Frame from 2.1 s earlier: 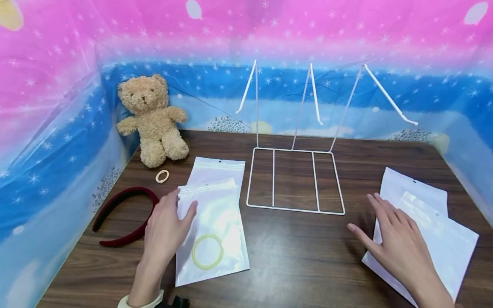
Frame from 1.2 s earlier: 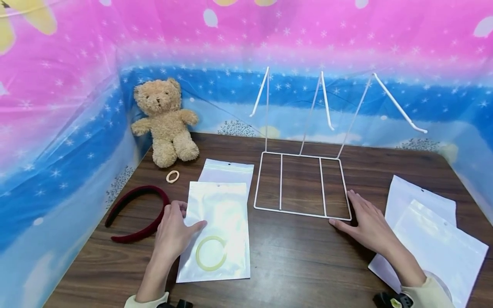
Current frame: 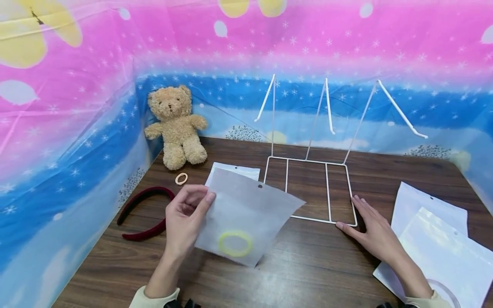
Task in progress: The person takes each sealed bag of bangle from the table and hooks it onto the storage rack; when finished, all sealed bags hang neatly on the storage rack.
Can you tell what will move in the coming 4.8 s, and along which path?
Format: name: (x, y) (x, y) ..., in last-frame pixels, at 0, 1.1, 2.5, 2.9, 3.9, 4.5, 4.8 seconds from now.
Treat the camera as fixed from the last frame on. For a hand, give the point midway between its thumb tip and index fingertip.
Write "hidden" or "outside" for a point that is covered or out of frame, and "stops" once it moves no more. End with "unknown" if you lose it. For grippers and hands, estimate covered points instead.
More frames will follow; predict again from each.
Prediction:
white sealed bag with yellow-green bangle: (243, 214) (253, 161) (270, 115) (269, 118) (268, 110) stops
white sealed bag with mottled gray bangle: (239, 170) (239, 170) (239, 170) (239, 170) (239, 170) (225, 201) (224, 197)
left hand: (208, 190) (215, 147) (240, 107) (239, 108) (205, 183) (212, 189) (210, 187)

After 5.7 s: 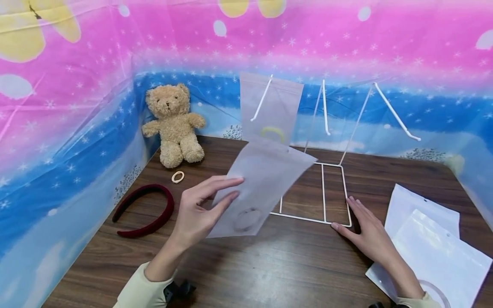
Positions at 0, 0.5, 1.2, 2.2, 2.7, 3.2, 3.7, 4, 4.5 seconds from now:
white sealed bag with mottled gray bangle: (260, 187) (312, 180) (308, 172) (313, 124) (316, 122) (311, 120) stops
left hand: (235, 187) (270, 179) (274, 167) (291, 126) (290, 131) (272, 157) (259, 189) (258, 191) (260, 193)

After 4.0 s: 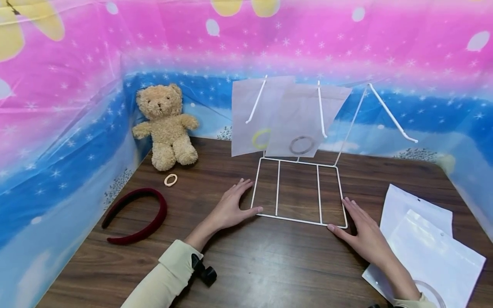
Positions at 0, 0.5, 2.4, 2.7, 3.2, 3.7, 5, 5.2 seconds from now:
white sealed bag with gray-brown bangle: (434, 260) (434, 260) (427, 257) (423, 242) (405, 216) (406, 194) (375, 150) (371, 143)

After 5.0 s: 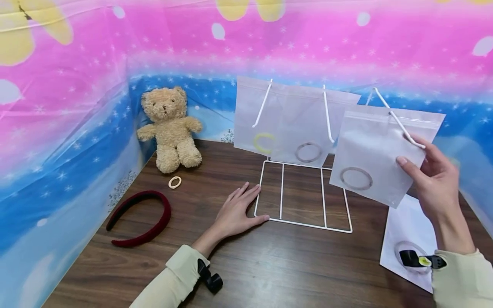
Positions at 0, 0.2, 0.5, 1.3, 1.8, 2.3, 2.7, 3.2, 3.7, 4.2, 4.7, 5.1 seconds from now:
white sealed bag with gray-brown bangle: (382, 154) (376, 147) (372, 139) (373, 131) stops
white sealed bag with gray bangle: (412, 238) (412, 238) (412, 238) (412, 238) (412, 238) (423, 243) (427, 243) (434, 235) (416, 225) (368, 199) (347, 185) (336, 184)
right hand: (390, 149) (386, 141) (381, 136) (410, 166) (431, 219) (429, 234) (430, 227) (444, 216) unknown

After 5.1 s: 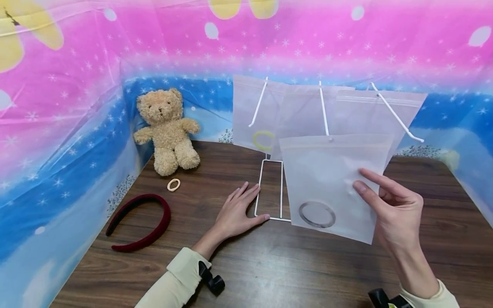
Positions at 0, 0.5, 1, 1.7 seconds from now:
white sealed bag with gray bangle: (335, 185) (328, 183) (328, 183) (323, 155)
right hand: (352, 178) (344, 173) (346, 172) (336, 150)

